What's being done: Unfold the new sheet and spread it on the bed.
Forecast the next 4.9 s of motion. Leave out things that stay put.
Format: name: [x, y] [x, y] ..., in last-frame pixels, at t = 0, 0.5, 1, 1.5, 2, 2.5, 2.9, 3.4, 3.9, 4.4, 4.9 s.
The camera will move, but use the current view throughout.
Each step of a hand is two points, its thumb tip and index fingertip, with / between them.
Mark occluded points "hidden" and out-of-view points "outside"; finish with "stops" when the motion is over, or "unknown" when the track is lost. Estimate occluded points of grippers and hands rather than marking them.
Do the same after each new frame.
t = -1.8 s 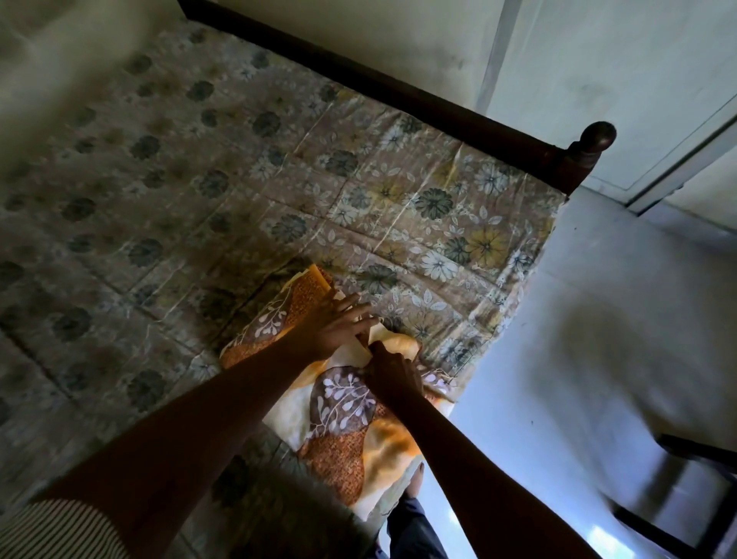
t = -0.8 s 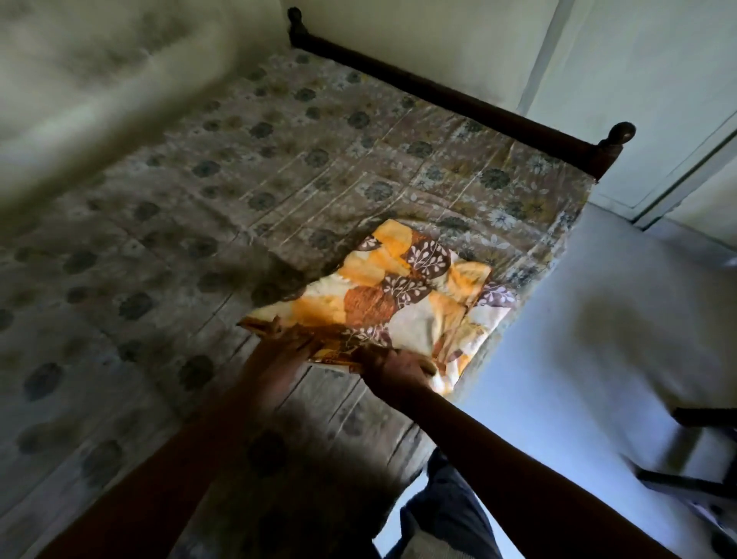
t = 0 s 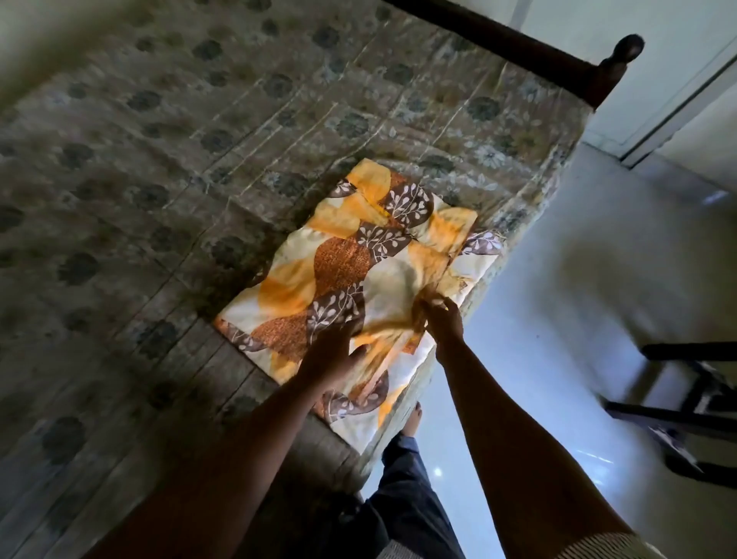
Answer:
orange and brown patterned bedsheet: [359, 294] [354, 280] [338, 277] [316, 259] [329, 282] [326, 268] [340, 280] [395, 441] outside hidden hidden
left hand: [366, 344]/[360, 311] [385, 307]/[356, 291] [248, 229]/[243, 230] [251, 243]/[235, 222] [289, 273]/[268, 252] [290, 275]/[281, 270] [322, 284]/[317, 284] [485, 380]/[561, 392] unknown
right hand: [414, 298]/[425, 300] [394, 256]/[398, 242] [286, 184]/[292, 186] [281, 208]/[269, 191] [302, 245]/[284, 235] [331, 217]/[317, 207] [377, 225]/[382, 227] [639, 497]/[631, 448] unknown

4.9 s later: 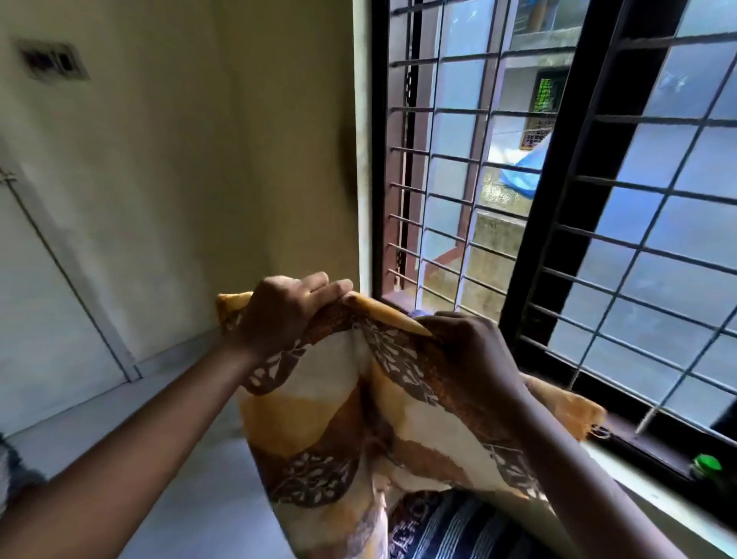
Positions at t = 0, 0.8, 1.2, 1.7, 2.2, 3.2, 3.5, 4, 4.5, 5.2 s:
orange and brown patterned bedsheet: [368, 421] [102, 414] [79, 338] [33, 285] outside outside outside outside outside outside
left hand: [334, 303]/[343, 284] [22, 364]/[44, 332] outside/[29, 252] outside outside outside outside outside outside outside
right hand: [399, 336]/[400, 342] [61, 310]/[66, 309] [61, 256]/[62, 251] [49, 230]/[60, 233] outside outside outside outside outside outside

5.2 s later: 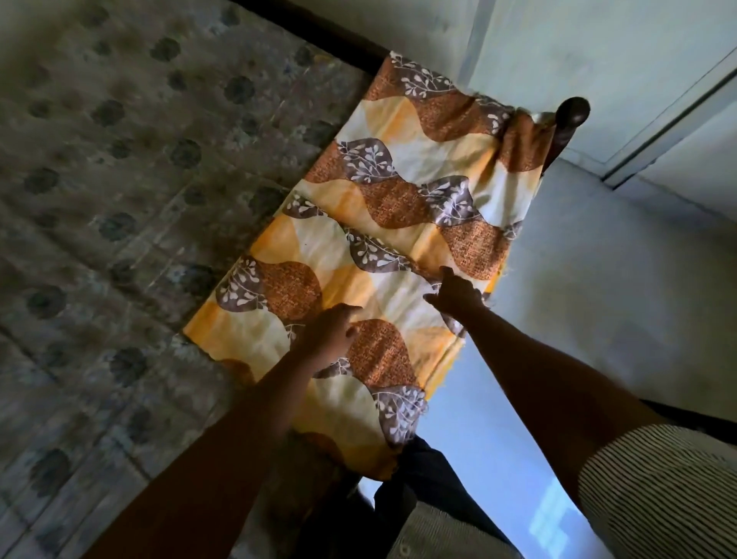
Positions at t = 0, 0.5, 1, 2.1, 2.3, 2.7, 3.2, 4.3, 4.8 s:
orange and brown patterned bedsheet: [386, 248] [379, 272] [242, 463] [267, 428] [237, 465] outside outside outside outside
left hand: [357, 325]/[362, 300] [329, 347]/[314, 336] outside outside/[204, 511] outside outside outside outside unknown
right hand: [426, 295]/[444, 273] [352, 381]/[353, 368] outside [241, 527]/[253, 517] outside outside outside outside unknown

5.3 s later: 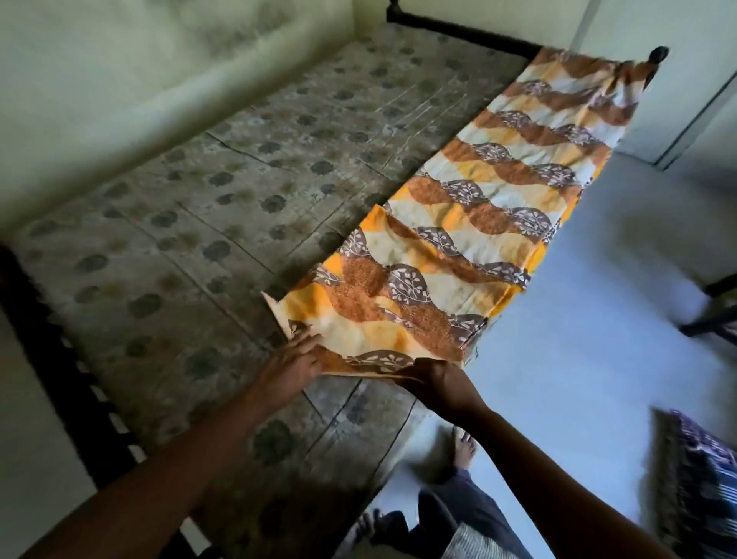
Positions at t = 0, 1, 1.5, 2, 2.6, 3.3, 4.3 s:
orange and brown patterned bedsheet: [472, 207] [430, 341] [299, 397] [157, 458] [202, 439] [204, 457] [54, 538]
left hand: [312, 370]/[315, 372] [190, 483]/[229, 473] unknown
right hand: [391, 379]/[396, 375] outside unknown

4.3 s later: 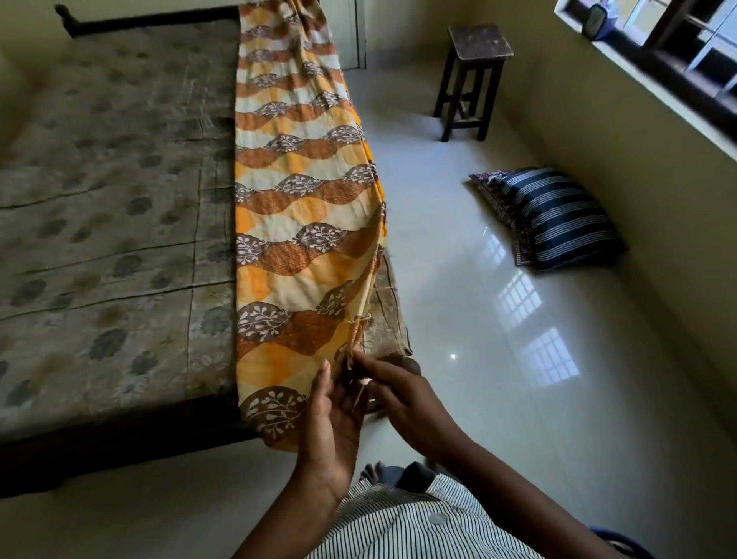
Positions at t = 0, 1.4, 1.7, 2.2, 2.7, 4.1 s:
orange and brown patterned bedsheet: [305, 202] [303, 206] [310, 207] [325, 236] [329, 204] [168, 260]
left hand: [338, 364]/[358, 352] [338, 362]/[357, 364] [345, 363]/[362, 368] [361, 374]/[376, 382] [423, 360]/[425, 362] [84, 337]/[121, 326]
right hand: [371, 381]/[353, 347] [380, 358]/[369, 360] [382, 358]/[379, 364] [457, 412]/[457, 420] [394, 341]/[405, 354] [22, 431]/[56, 434]

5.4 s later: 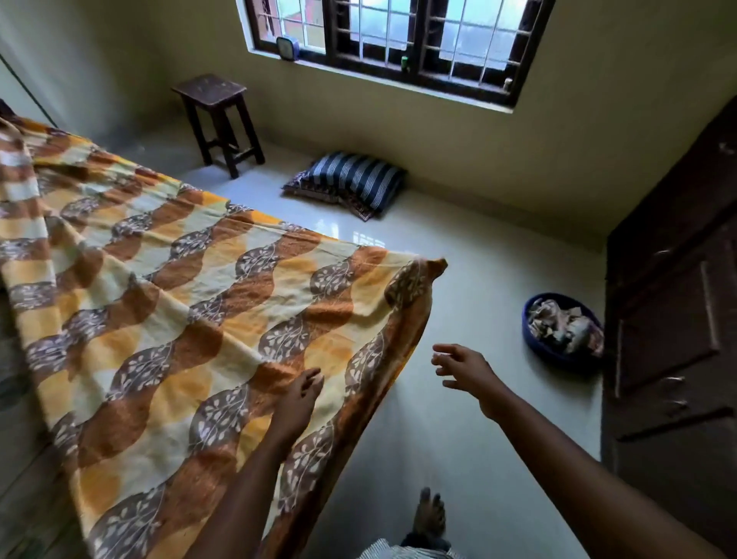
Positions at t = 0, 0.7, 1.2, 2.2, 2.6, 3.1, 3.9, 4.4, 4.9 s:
orange and brown patterned bedsheet: [196, 323] [253, 266] [254, 241] [279, 264] [278, 261] [280, 262] [285, 246] [314, 219] [300, 230]
left hand: [324, 374]/[327, 365] [388, 252]/[391, 253] [404, 224]/[402, 221] [434, 235]/[418, 237] [428, 233]/[431, 228] [425, 235]/[435, 227] [421, 205]/[422, 199] [442, 173]/[446, 169] [440, 200]/[442, 200]
right hand: [436, 350]/[432, 346] [428, 255]/[428, 274] [408, 229]/[403, 222] [437, 246]/[420, 231] [436, 236]/[423, 228] [430, 234]/[427, 235] [447, 198]/[441, 206] [472, 171]/[468, 177] [455, 194]/[448, 208]

